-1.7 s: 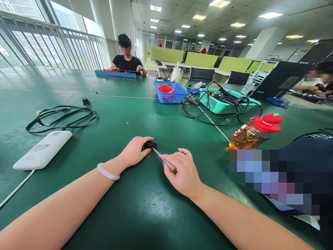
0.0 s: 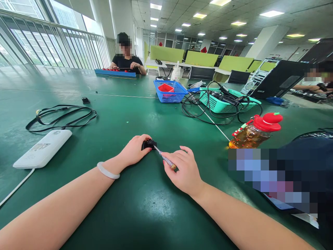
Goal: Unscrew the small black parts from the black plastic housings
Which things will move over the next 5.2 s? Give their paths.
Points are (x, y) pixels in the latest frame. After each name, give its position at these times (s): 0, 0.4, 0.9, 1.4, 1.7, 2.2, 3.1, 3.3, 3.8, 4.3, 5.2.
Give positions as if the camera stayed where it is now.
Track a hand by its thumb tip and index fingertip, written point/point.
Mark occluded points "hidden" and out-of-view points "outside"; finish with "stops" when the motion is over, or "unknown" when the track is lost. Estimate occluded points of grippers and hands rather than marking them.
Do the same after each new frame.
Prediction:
clear-handled screwdriver: (166, 159) (164, 160) (165, 160) (170, 153) (175, 151) (171, 151) (172, 155) (166, 164) (172, 150) (171, 152) (170, 160)
black plastic housing: (149, 144) (149, 144) (149, 144) (149, 145) (150, 146) (151, 146) (153, 150) stops
left hand: (150, 148)/(151, 141) (150, 148)/(151, 141) (150, 148)/(152, 141) (150, 148)/(155, 137) (151, 149)/(158, 137) (152, 149)/(158, 136) (155, 155)/(161, 137) (154, 155)/(161, 137) (153, 153)/(160, 137) (155, 156)/(161, 138) (155, 160)/(161, 138)
right hand: (166, 159)/(160, 156) (165, 161)/(160, 157) (165, 160)/(160, 157) (170, 154)/(166, 150) (175, 154)/(170, 150) (172, 152)/(168, 150) (172, 156)/(167, 155) (166, 166)/(160, 165) (173, 152)/(169, 147) (172, 154)/(170, 146) (170, 162)/(167, 157)

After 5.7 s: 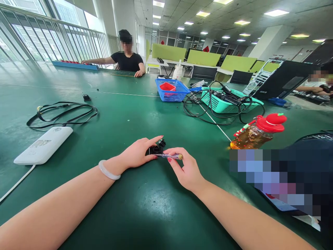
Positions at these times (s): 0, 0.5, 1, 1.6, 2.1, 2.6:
clear-handled screwdriver: (170, 156) (171, 152) (179, 148) (176, 145) (174, 146) (183, 143)
black plastic housing: (155, 150) (154, 150) (150, 138) (147, 141) (146, 144) hidden
small black part with metal contacts: (162, 144) (162, 144) (162, 144) (162, 144) (162, 144) (161, 151)
small black plastic block: hidden hidden (156, 150) (156, 150) (148, 146) hidden
left hand: (157, 156)/(162, 137) (156, 155)/(163, 137) (151, 142)/(154, 130) (154, 145)/(154, 142) (154, 149)/(152, 144) (161, 157)/(164, 142)
right hand: (171, 158)/(169, 156) (172, 153)/(170, 151) (180, 151)/(179, 148) (177, 147)/(175, 144) (175, 148)/(173, 146) (186, 143)/(185, 141)

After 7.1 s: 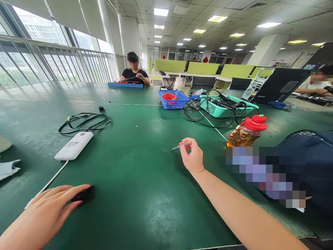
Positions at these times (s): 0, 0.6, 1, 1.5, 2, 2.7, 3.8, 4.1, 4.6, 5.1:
clear-handled screwdriver: (182, 145) (176, 150) (174, 153) (168, 156) (165, 158) (168, 156) (170, 155) (170, 155) (169, 154) (173, 153)
black plastic housing: (84, 194) (162, 147) stops
left hand: (87, 195)/(97, 185) (160, 148)/(164, 144) stops
right hand: (182, 144)/(182, 142) (176, 150)/(174, 143) (174, 155)/(169, 151) (172, 162)/(164, 164) (169, 167)/(163, 170) (169, 159)/(164, 160) (175, 158)/(167, 158) (176, 158)/(168, 158) (176, 158)/(167, 160) (177, 156)/(170, 156)

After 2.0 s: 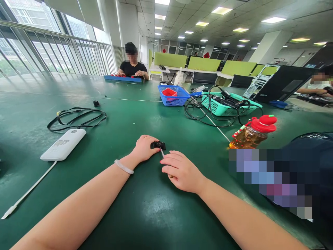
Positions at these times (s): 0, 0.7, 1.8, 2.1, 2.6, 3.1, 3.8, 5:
clear-handled screwdriver: (165, 160) (168, 158) (171, 157) (171, 158) (170, 156) (174, 155) (183, 145) (184, 148)
black plastic housing: (158, 145) (158, 145) (159, 146) (159, 146) (159, 145) (159, 146) (159, 147) (162, 155)
left hand: (159, 149)/(159, 142) (159, 148)/(159, 142) (160, 149)/(161, 143) (160, 149)/(161, 143) (160, 149)/(161, 142) (161, 149)/(161, 143) (161, 149)/(161, 144) (165, 160)/(168, 152)
right hand: (169, 170)/(163, 174) (169, 162)/(164, 163) (175, 160)/(168, 161) (177, 161)/(168, 162) (177, 161)/(167, 164) (178, 158)/(171, 159) (186, 142)/(187, 142) (189, 141)/(192, 141)

